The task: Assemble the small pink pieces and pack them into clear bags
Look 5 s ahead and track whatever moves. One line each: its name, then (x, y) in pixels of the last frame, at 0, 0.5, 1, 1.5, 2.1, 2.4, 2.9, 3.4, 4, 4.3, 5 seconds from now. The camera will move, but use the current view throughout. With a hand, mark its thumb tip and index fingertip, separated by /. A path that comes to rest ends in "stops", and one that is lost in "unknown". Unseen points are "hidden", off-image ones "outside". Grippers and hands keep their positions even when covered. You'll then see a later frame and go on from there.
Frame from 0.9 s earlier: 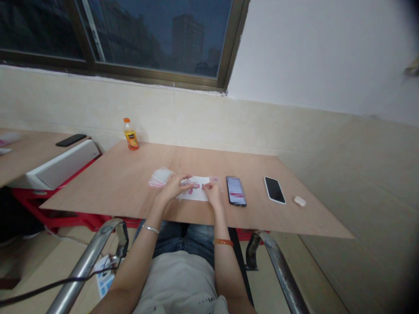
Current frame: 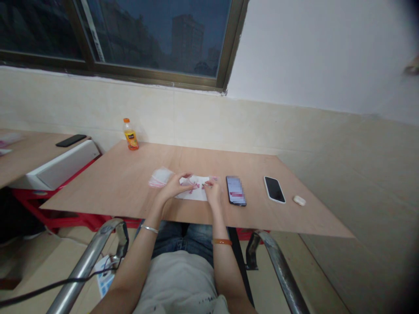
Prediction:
right hand: (206, 185)/(205, 184) (205, 188)/(206, 187) (208, 183)/(206, 182) (198, 178)/(197, 179) (204, 183)/(202, 185) unknown

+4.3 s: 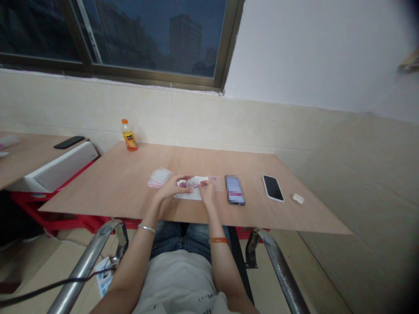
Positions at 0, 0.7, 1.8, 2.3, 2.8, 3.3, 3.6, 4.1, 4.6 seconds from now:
right hand: (201, 185)/(200, 183) (203, 188)/(202, 185) (198, 175)/(201, 171) (204, 176)/(203, 174) (204, 189)/(203, 183) (205, 181)/(204, 178) (200, 175)/(200, 172) (202, 176)/(201, 174) (199, 188)/(198, 185)

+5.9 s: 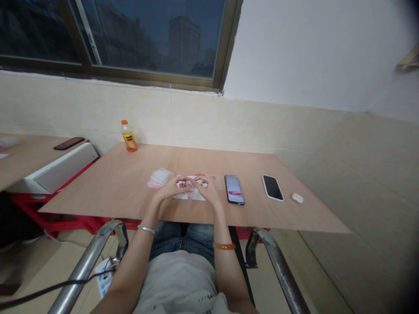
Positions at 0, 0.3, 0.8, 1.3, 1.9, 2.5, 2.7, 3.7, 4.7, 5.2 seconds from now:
left hand: (192, 190)/(194, 182) (192, 191)/(194, 181) (190, 191)/(192, 177) (191, 190)/(191, 177) (191, 189)/(191, 179) (193, 191)/(193, 182) (192, 191)/(193, 181) (188, 181)/(185, 176) (189, 177)/(186, 182) (189, 178)/(188, 182)
right hand: (194, 182)/(193, 182) (198, 179)/(193, 183) (205, 184)/(202, 181) (202, 189)/(197, 185) (202, 188)/(200, 185) (200, 175)/(201, 172) (195, 177)/(196, 173) (191, 183)/(192, 175) (198, 176)/(194, 177) (198, 178)/(196, 178)

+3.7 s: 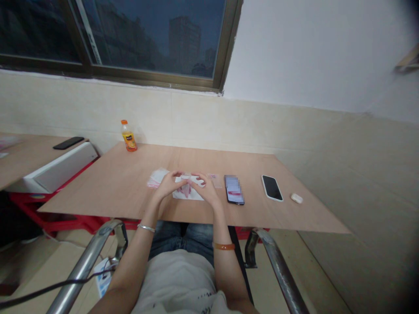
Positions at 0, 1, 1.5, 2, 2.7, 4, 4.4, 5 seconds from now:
small clear zip bag: (187, 186) (190, 183) (190, 184) (191, 183) (193, 183) (197, 184) (212, 176) (213, 179)
left hand: (188, 181)/(185, 176) (188, 177)/(186, 181) (189, 178)/(187, 182) (190, 175)/(191, 177) (194, 175)/(194, 177) (197, 179)/(196, 184) (211, 169)/(210, 170) (215, 189)/(219, 189)
right hand: (191, 182)/(191, 175) (197, 176)/(193, 177) (197, 178)/(196, 178) (196, 177)/(194, 176) (197, 176)/(196, 175) (202, 181)/(195, 179) (215, 167)/(216, 168) (216, 191)/(209, 185)

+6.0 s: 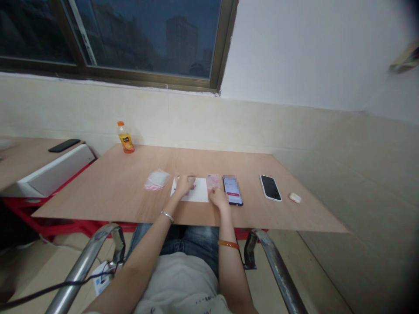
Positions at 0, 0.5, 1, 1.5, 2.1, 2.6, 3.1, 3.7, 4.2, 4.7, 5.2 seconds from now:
small clear zip bag: hidden hidden (175, 172) (177, 178) (186, 179) (184, 182) (184, 181) (185, 180) (185, 178) (184, 176) (187, 182)
left hand: (193, 179)/(195, 177) (157, 184)/(152, 182) (174, 175)/(170, 182) (181, 174)/(174, 183) (186, 179)/(186, 178) (185, 179)/(187, 181) (184, 178)/(185, 182) (185, 178)/(186, 180) (183, 174)/(183, 176) (181, 181)/(187, 170) (193, 193)/(193, 175)

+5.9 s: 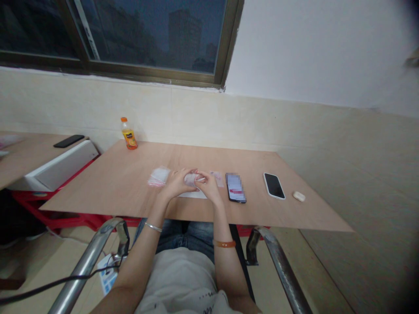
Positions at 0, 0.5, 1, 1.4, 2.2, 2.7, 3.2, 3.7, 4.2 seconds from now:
left hand: (196, 188)/(196, 171) (196, 187)/(193, 172) (196, 187)/(193, 173) (196, 185)/(193, 173) (192, 179)/(189, 173) (191, 185)/(188, 172) (192, 186)/(191, 176) (191, 182)/(190, 174) (190, 183)/(188, 169)

